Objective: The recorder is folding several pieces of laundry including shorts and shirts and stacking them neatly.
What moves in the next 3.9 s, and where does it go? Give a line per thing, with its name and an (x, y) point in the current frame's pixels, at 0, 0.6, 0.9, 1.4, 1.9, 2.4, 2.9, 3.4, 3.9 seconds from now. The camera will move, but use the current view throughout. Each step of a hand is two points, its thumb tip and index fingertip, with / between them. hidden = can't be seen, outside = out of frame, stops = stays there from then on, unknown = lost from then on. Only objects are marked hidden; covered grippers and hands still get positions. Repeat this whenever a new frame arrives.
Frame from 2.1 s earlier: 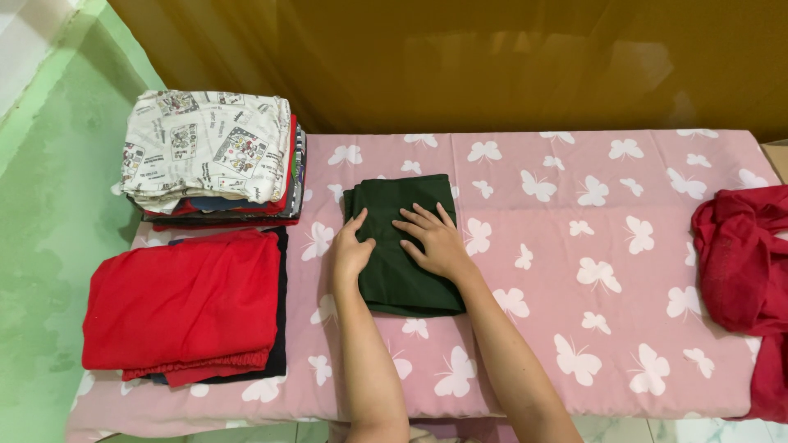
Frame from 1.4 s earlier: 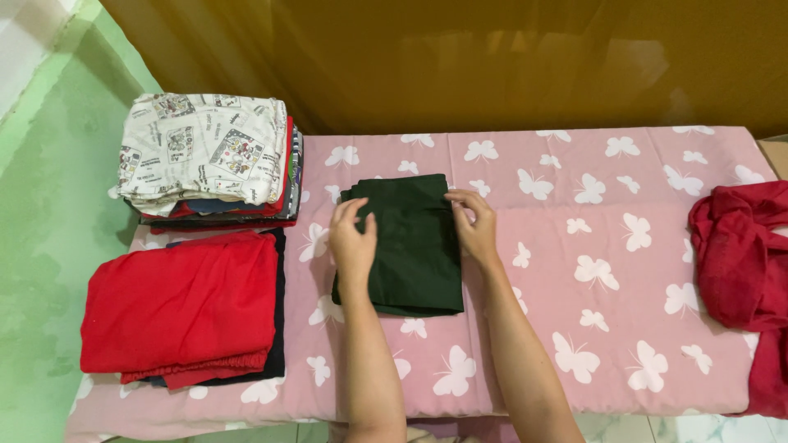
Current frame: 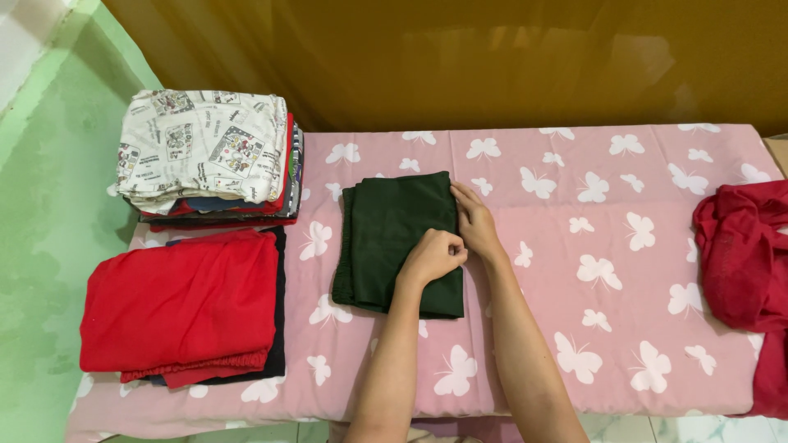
left hand: (464, 252)/(460, 252) (465, 249)/(457, 251) (465, 251)/(459, 251) (457, 244)/(457, 231) (449, 246)/(443, 231) (374, 225)/(355, 212) (374, 227)/(344, 211) (375, 238)/(370, 206) (372, 241)/(367, 199)
right hand: (463, 206)/(450, 185) (449, 205)/(452, 190) (456, 199)/(454, 191) (459, 200)/(455, 188) (460, 206)/(456, 193) (450, 209)/(453, 200) (444, 210)/(451, 198) (439, 228)/(431, 196) (441, 230)/(433, 187)

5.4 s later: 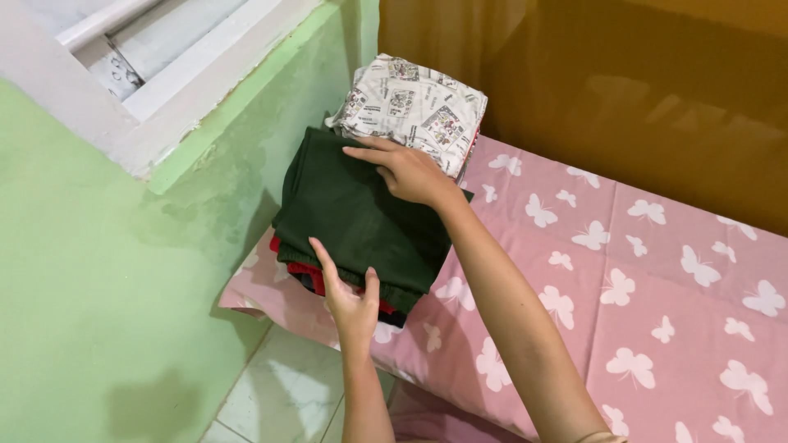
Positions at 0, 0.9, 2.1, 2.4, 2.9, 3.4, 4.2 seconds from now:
dark green folded shorts: (363, 221) (508, 224) stops
left hand: (372, 272)/(311, 239) (354, 238)/(318, 213) (386, 240)/(358, 220) (452, 238)/(438, 217) (602, 269)/(598, 249) (713, 329)/(705, 315) outside
right hand: (387, 172)/(346, 151) (347, 201)/(338, 182) (377, 207)/(372, 196) (441, 215)/(438, 210) (606, 245)/(602, 238) (764, 316)/(758, 307) outside

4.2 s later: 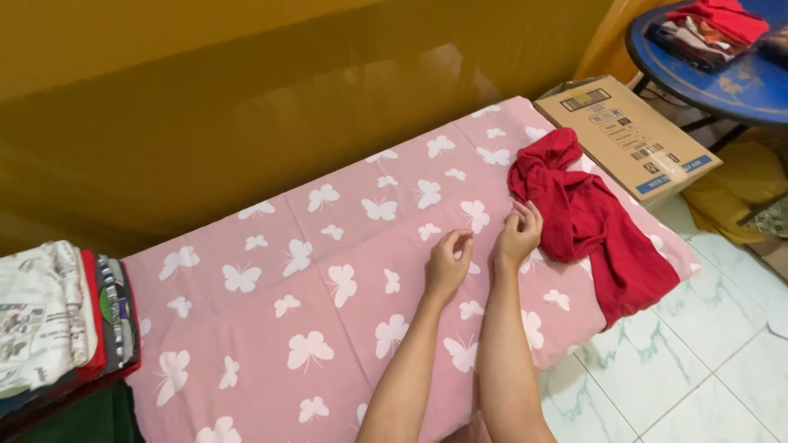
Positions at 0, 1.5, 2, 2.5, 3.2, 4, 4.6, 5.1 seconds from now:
crimson red pants: (586, 221) (585, 216) (580, 215) (564, 213) (509, 222) (480, 224) (484, 216) (484, 216)
left hand: (470, 241)/(471, 233) (489, 252)/(492, 241) (488, 252)/(492, 242) (477, 240)/(474, 222) (443, 226)/(429, 213) (421, 221)/(406, 205) (417, 218)/(415, 202) (418, 219)/(418, 205)
right hand: (516, 211)/(515, 200) (544, 215)/(541, 210) (540, 202)/(524, 203) (524, 200)/(505, 191) (478, 229)/(458, 237) (511, 224)/(482, 191) (502, 204)/(488, 200) (474, 212)/(471, 197)

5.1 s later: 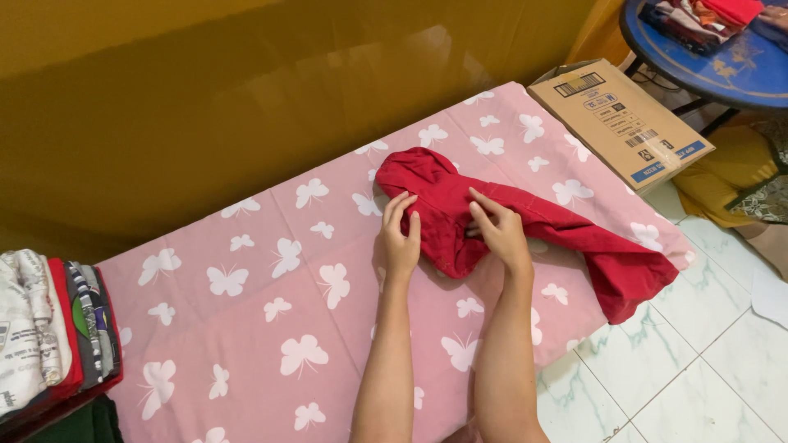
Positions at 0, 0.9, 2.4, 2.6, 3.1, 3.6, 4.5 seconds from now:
crimson red pants: (486, 209) (484, 213) (472, 222) (456, 220) (429, 219) (387, 218) (315, 255)
left hand: (415, 212)/(415, 197) (402, 211)/(403, 194) (374, 212)/(375, 204) (360, 213)/(361, 206) (327, 218)/(325, 209) (289, 250)/(278, 233) (188, 323)/(194, 316)
right hand: (474, 203)/(470, 187) (456, 234)/(453, 209) (445, 253)/(437, 227) (435, 245)/(430, 208) (408, 239)/(401, 218) (367, 245)/(360, 226) (298, 316)/(281, 301)

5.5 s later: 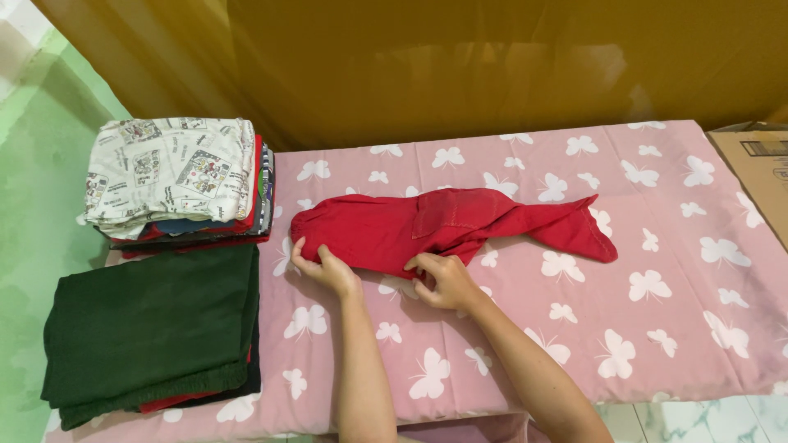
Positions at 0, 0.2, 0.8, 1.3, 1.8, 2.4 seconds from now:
left hand: (320, 246)/(303, 238) (318, 248)/(295, 245) (358, 225)/(343, 216) (491, 223)/(485, 205) (477, 218)/(474, 212) (445, 201)/(444, 200)
right hand: (418, 282)/(411, 266) (413, 285)/(407, 269) (465, 234)/(459, 231) (558, 201)/(568, 193) (547, 207)/(551, 187) (535, 202)/(540, 173)

